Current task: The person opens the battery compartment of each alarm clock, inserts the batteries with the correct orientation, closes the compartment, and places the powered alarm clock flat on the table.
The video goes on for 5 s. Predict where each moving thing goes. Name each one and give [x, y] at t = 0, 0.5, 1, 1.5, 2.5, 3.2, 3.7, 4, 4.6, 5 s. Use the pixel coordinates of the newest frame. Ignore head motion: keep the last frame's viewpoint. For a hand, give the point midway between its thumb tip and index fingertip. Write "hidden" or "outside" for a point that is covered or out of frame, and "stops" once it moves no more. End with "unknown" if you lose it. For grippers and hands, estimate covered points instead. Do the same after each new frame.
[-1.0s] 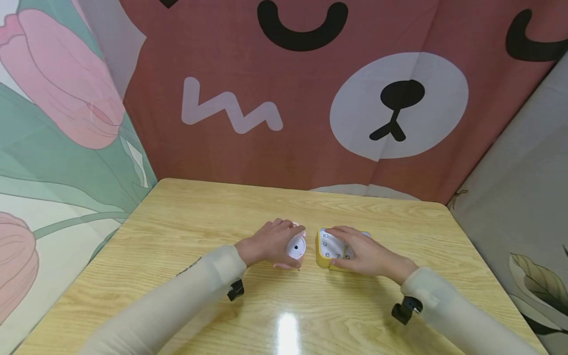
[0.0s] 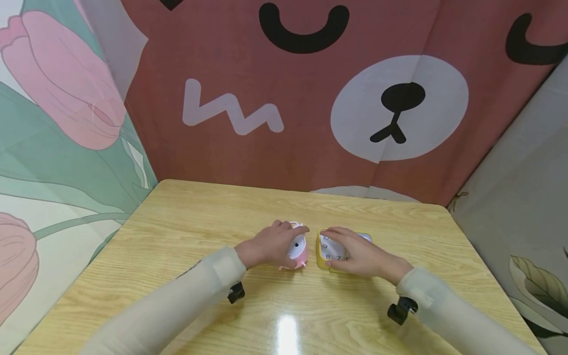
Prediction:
left hand: [308, 248] [300, 243] [293, 243] [291, 243] [293, 236] [299, 247] [299, 251] [300, 247] [291, 246] [290, 248]
right hand: [326, 247] [322, 250] [314, 253] [307, 253] [307, 254] [307, 253] [308, 251] [308, 250] [297, 254] [292, 253]

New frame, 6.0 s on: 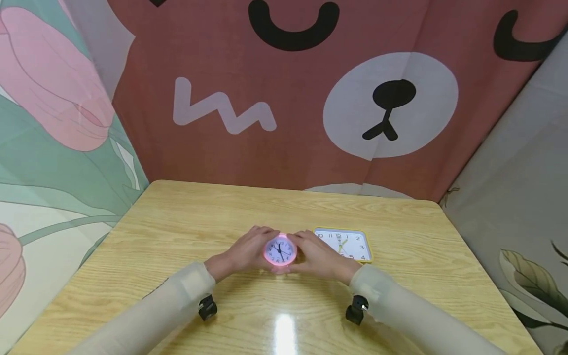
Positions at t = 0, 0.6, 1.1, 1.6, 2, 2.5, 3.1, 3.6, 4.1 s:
pink round alarm clock: [280, 251] [280, 252] [280, 250] [283, 246] [285, 243] stops
left hand: [283, 252] [281, 253] [280, 252] [284, 248] [285, 246] [288, 246] stops
right hand: [285, 254] [287, 252] [288, 251] [291, 247] [292, 245] stops

